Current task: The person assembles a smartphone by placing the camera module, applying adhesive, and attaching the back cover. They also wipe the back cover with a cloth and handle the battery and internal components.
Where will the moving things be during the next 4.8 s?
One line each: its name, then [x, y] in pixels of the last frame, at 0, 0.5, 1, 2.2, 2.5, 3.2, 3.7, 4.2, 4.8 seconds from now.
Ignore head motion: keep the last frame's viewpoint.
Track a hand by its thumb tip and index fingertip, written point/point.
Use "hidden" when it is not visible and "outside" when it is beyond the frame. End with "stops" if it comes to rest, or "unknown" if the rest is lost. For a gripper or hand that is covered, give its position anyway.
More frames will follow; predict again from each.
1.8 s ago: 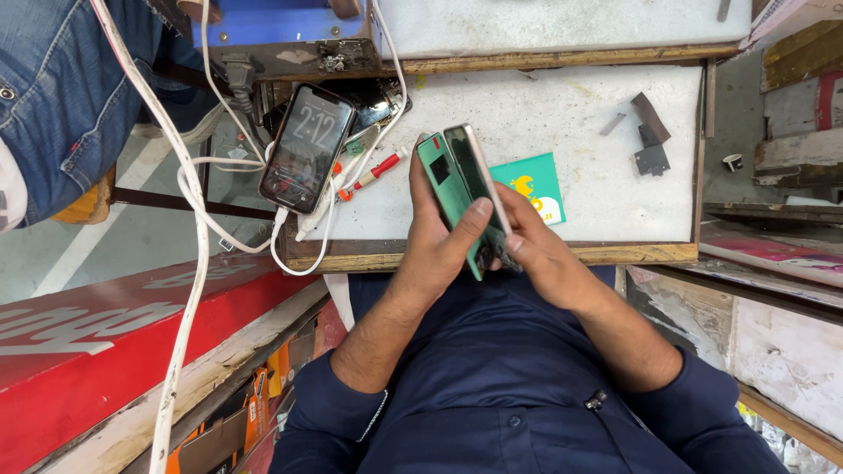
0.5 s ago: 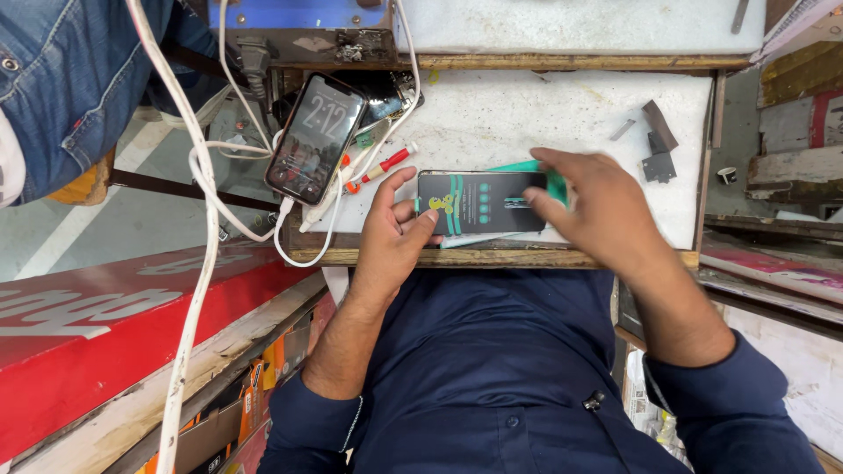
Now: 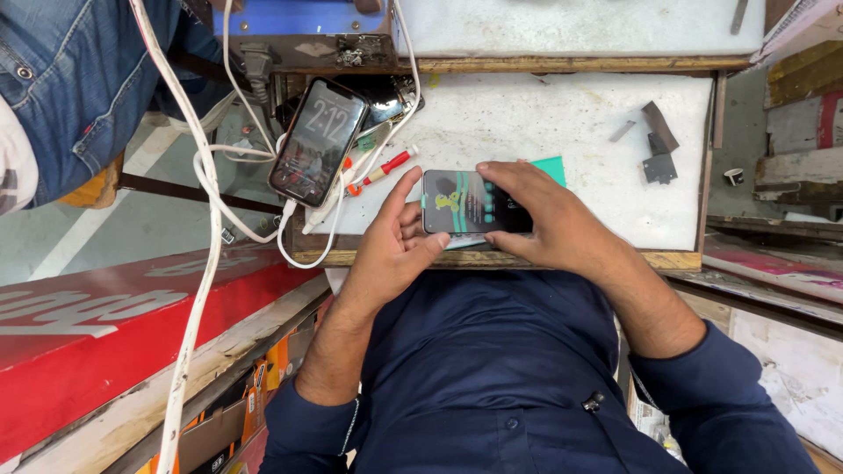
smartphone body with exposed frame: [474, 208] [527, 221] [558, 227] [440, 209] [417, 205] stops
phone screen with green backing film: [477, 201] [560, 200] [580, 206] [557, 198] [545, 192] [472, 192] [474, 204] [473, 207] [481, 202]
teal and white HD+ box: [543, 172] [543, 172] [543, 172] [543, 172] [543, 172] [521, 212] [525, 216] [535, 206] [604, 188]
left hand: [444, 239]/[418, 169] [560, 259]/[576, 148] [577, 255]/[602, 148] [404, 249]/[374, 177] [516, 245]/[510, 147] [489, 239]/[457, 140] [486, 249]/[465, 147] [489, 246]/[464, 148] [498, 241]/[472, 142]
right hand: [491, 242]/[480, 168] [550, 253]/[594, 156] [566, 258]/[621, 157] [546, 247]/[612, 134] [534, 248]/[590, 124] [521, 238]/[510, 178] [535, 198]/[528, 183] [555, 194]/[539, 180] [671, 195]/[658, 178]

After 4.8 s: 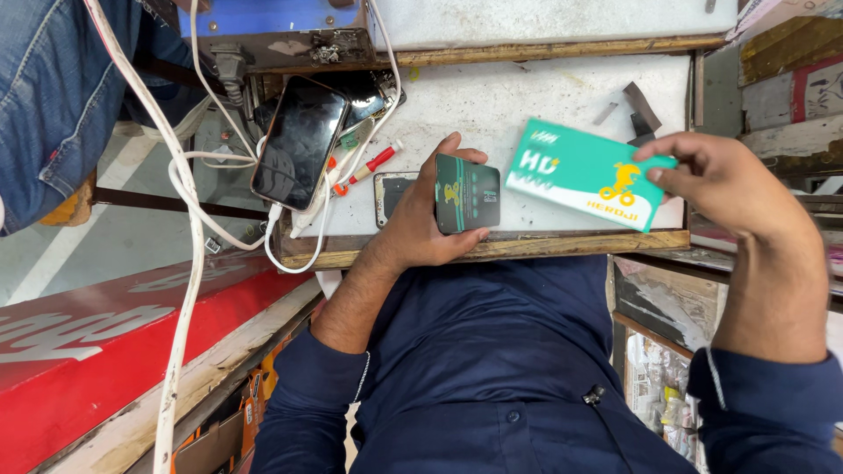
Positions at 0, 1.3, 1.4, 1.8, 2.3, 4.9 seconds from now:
smartphone body with exposed frame: [400, 199] [400, 199] [400, 199] [401, 199] [451, 200] [463, 187]
phone screen with green backing film: [466, 195] [575, 195] [572, 197] [556, 196] [557, 194] [585, 177]
teal and white HD+ box: [587, 174] [583, 143] stops
left hand: [486, 233]/[453, 135] [546, 224]/[593, 156] [545, 218]/[596, 158] [494, 228]/[513, 144] [445, 233]/[466, 158] [382, 240]/[381, 233]
right hand: [653, 177]/[640, 161] [632, 226]/[638, 194] [631, 230]/[636, 190] [594, 238]/[609, 191] [539, 255]/[532, 218] unknown

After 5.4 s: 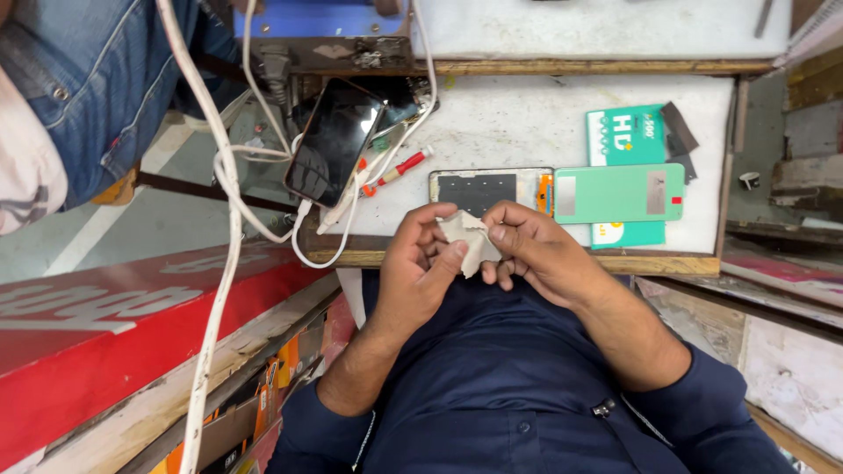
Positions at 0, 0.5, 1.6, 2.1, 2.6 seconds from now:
small white cloth: [468, 240] [463, 285] [432, 231] [436, 228] [435, 225]
left hand: [461, 248]/[453, 213] [466, 300]/[462, 274] [429, 232]/[428, 223] stops
right hand: [499, 228]/[483, 231] [487, 289]/[477, 275] [466, 254]/[457, 238] stops

